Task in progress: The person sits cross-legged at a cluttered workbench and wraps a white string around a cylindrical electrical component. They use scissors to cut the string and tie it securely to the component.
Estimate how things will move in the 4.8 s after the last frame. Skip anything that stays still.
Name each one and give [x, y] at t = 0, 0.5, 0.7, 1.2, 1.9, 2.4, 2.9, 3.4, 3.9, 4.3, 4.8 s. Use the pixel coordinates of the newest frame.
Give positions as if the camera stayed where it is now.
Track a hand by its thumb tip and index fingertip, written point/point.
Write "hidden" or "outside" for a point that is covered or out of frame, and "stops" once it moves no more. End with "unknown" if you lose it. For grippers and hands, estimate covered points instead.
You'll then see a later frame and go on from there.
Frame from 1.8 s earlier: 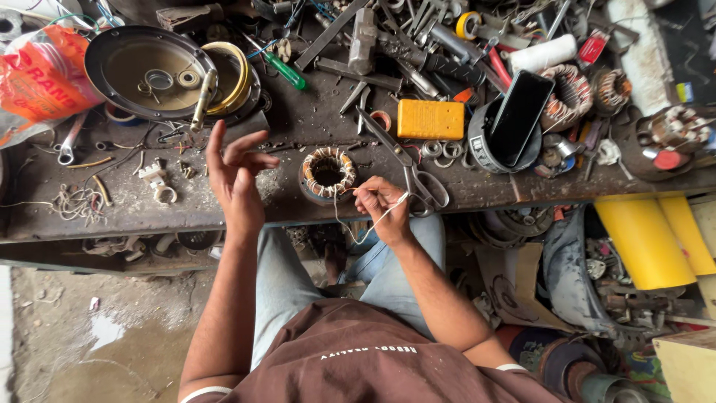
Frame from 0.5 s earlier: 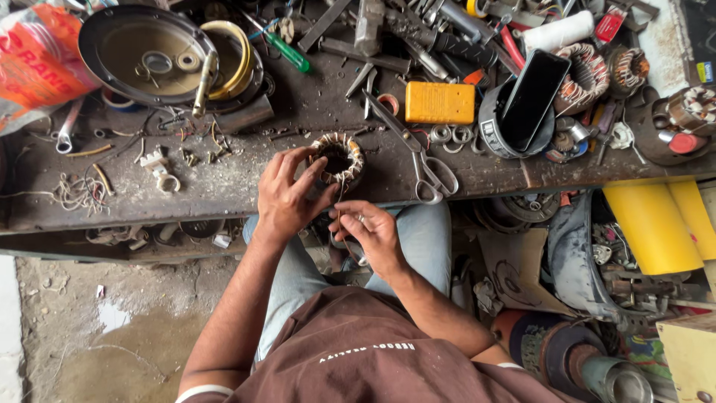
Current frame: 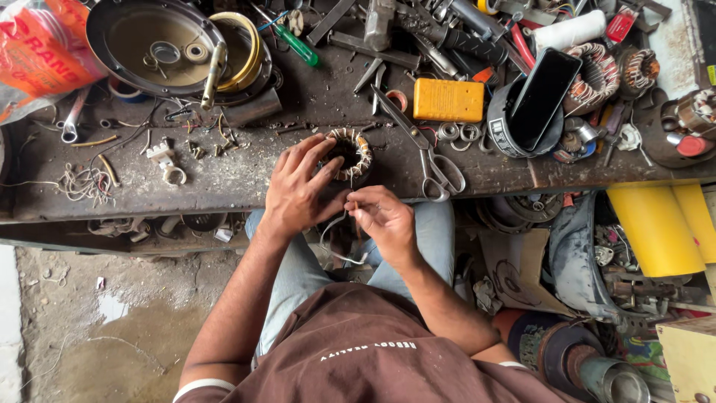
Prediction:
white string: [329, 249] [359, 240] [345, 249] [369, 250] [356, 257] [366, 252] [360, 249] [359, 243] [348, 243] [338, 209] [377, 171]
left hand: [346, 191]/[340, 156] [343, 193]/[341, 153] [339, 191]/[337, 163] [345, 188]/[337, 156] [341, 189]/[339, 181] [334, 182]/[333, 175] [329, 177]/[328, 166] [329, 171]/[327, 161] [342, 160]/[335, 158] [327, 109]/[327, 110] [425, 307]/[430, 312]
right hand: [357, 209]/[354, 196] [357, 189]/[359, 180] [346, 190]/[347, 184] [362, 181]/[365, 174] [354, 195]/[357, 189] [361, 197]/[365, 193] [354, 188]/[356, 183] [348, 177]/[350, 172] [350, 185]/[349, 173] [376, 241]/[382, 232] [443, 205]/[376, 206]

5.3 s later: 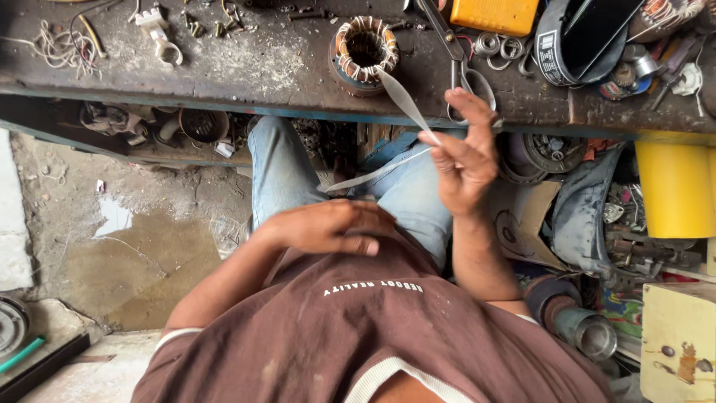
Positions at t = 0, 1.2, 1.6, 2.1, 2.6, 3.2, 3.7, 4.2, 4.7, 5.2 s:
wire-wound motor stator: [364, 54] [386, 69] [384, 66] [381, 71] [382, 81] [384, 77] [371, 89] stops
white string: [416, 121] [388, 116] [389, 113] [383, 131] [375, 136] [370, 139] [365, 141] [360, 130] [358, 140] [360, 132]
large metal scissors: [458, 60] [458, 60] [458, 60] [458, 60] [458, 60] [458, 60] [470, 74] [455, 106] [443, 155] [457, 148]
left hand: [371, 250]/[386, 233] [387, 115]/[379, 81] [389, 115]/[372, 81] [384, 112]/[364, 85] [375, 118]/[364, 91] [366, 109]/[340, 98] [360, 127]/[354, 122] [365, 145]/[359, 147] [350, 154]/[351, 160] [351, 158]/[351, 162]
right hand: [437, 154]/[425, 144] [376, 148]/[377, 152] [373, 151]/[376, 154] [403, 140]/[398, 159] [393, 211]/[392, 206] [400, 200]/[405, 192] [470, 136]/[484, 119] [457, 156]/[473, 133] [465, 180]/[452, 186] [466, 187]/[464, 178]

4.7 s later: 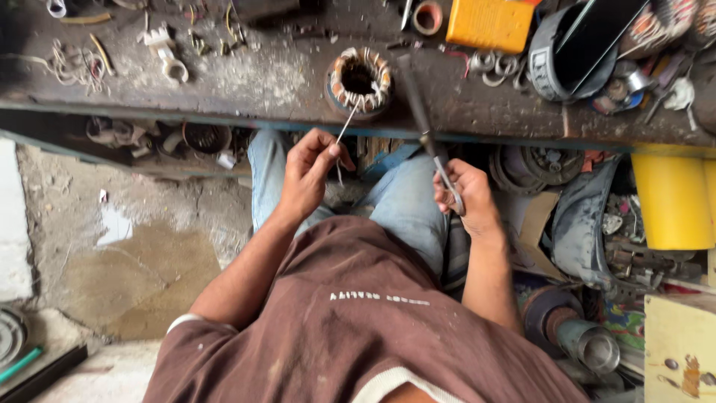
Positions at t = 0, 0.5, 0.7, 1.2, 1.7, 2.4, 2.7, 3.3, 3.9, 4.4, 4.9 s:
white string: [345, 129] [346, 121] [353, 132] [346, 153] [402, 165] [343, 124] [338, 131] [342, 179] [348, 180] [353, 180] [343, 171]
large metal scissors: [430, 143] [443, 136] [466, 92] [458, 73] stops
thin copper wire needle: hidden hidden hidden hidden [473, 175] [362, 219] [366, 181] [366, 113] [365, 109] stops
left hand: [336, 143]/[338, 149] [338, 147]/[338, 151] [351, 166]/[346, 167] [309, 139]/[310, 139] [333, 153]/[333, 153] [375, 178]/[382, 154] [369, 165]/[369, 172] [351, 116]/[342, 104] [373, 136]/[373, 110] [358, 103]/[355, 87] [360, 106]/[360, 86]
right hand: [451, 167]/[439, 174] [453, 175]/[450, 166] [463, 135]/[487, 108] [370, 206]/[364, 197] [523, 163]/[527, 174] [399, 206]/[375, 196] [373, 192]/[378, 155] [381, 119]/[380, 109] [380, 116]/[380, 112] [374, 132]/[378, 130] [386, 124]/[378, 119]

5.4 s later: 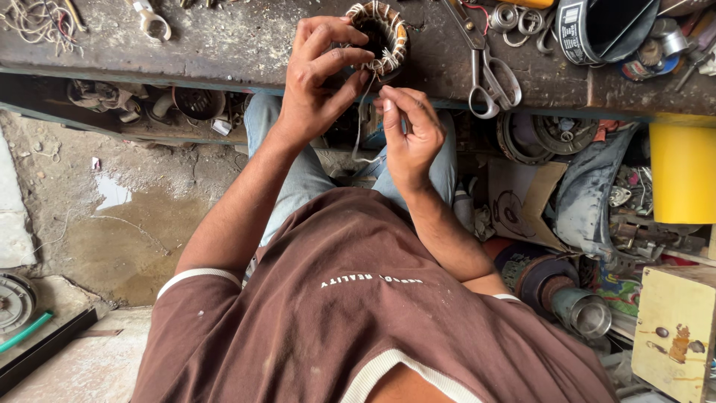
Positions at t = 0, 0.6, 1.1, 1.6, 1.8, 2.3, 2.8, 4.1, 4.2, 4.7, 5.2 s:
white string: [357, 148] [364, 146] [360, 137] [348, 154] [367, 155] [358, 143] [358, 151] [363, 189] [365, 186] [376, 178] [372, 188]
thin copper wire needle: [379, 85] [374, 96] hidden hidden hidden hidden hidden hidden hidden [383, 151] hidden
left hand: [366, 75]/[369, 56] [369, 97]/[363, 88] [356, 126]/[349, 118] [351, 131]/[352, 121] [355, 137]/[361, 128] [356, 134]/[351, 134] [358, 146]/[354, 142] [361, 160]/[359, 150] [367, 158]/[359, 148] [378, 147]/[365, 168] [379, 167]/[369, 158]
right hand: [389, 101]/[386, 90] [386, 110]/[385, 94] [367, 127]/[368, 120] [374, 137]/[372, 133] [374, 144]/[369, 141] [366, 147]/[369, 141] [369, 149]/[372, 144] [385, 156]/[379, 157] [393, 156]/[387, 154] [389, 153]/[393, 147] [392, 158]/[389, 156]

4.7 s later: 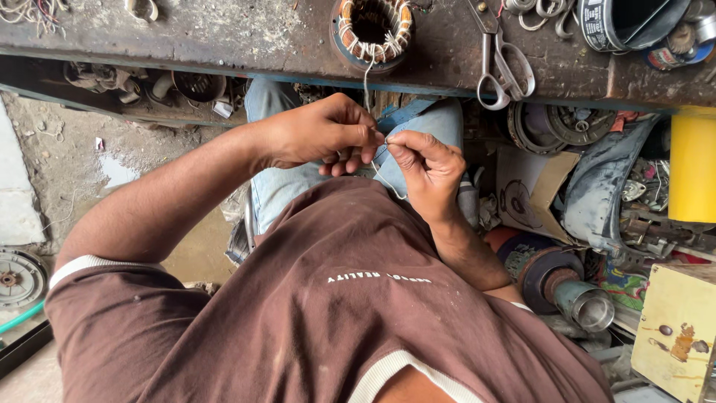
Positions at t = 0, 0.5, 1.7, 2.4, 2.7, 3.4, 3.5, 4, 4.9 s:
wire-wound motor stator: [373, 31] [373, 31] [373, 31] [373, 31] [373, 31] [373, 20] [373, 19] [369, 20] [373, 16]
white string: [376, 171] [371, 182] [373, 195] [367, 185] [350, 149] [366, 123] [358, 122] [358, 77] [353, 111]
thin copper wire needle: [384, 142] hidden [387, 155] [385, 141] hidden hidden hidden hidden [387, 61]
left hand: [379, 139]/[364, 161] [379, 160]/[368, 150] [374, 167]/[369, 157] [367, 151]/[371, 140] [361, 100]/[362, 85] [363, 52]/[362, 27] [363, 54]/[363, 28] [359, 73]/[342, 61] [369, 42]/[366, 32]
right hand: [391, 144]/[395, 138] [394, 149]/[391, 147] [396, 156]/[392, 152] [400, 143]/[393, 142] [400, 126]/[398, 120] [401, 57]/[401, 65] [400, 56]/[400, 64] [388, 65]/[389, 66] [396, 83]/[392, 69]

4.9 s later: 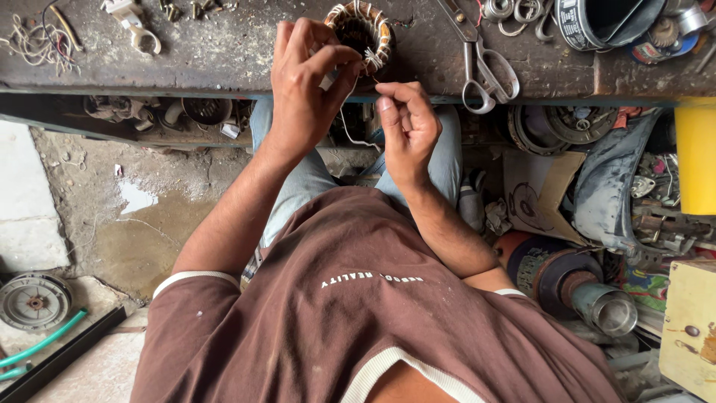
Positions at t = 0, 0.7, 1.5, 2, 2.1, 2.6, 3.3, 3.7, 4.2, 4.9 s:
wire-wound motor stator: [358, 40] [356, 37] [368, 39] [362, 36] [363, 36] [366, 38] [368, 36] [374, 43] [367, 38] [363, 38]
white string: [346, 129] [355, 126] [355, 135] [364, 126] [363, 129] [350, 133] [344, 143] [370, 134] [357, 136] [357, 128]
right hand: [384, 100]/[380, 87] [384, 104]/[382, 84] [388, 108]/[378, 90] [390, 106]/[382, 89] [390, 105]/[382, 88] [388, 84]/[386, 68] [385, 82]/[382, 70] [391, 79]/[388, 68] [388, 68]/[382, 58] [377, 62]/[373, 51]

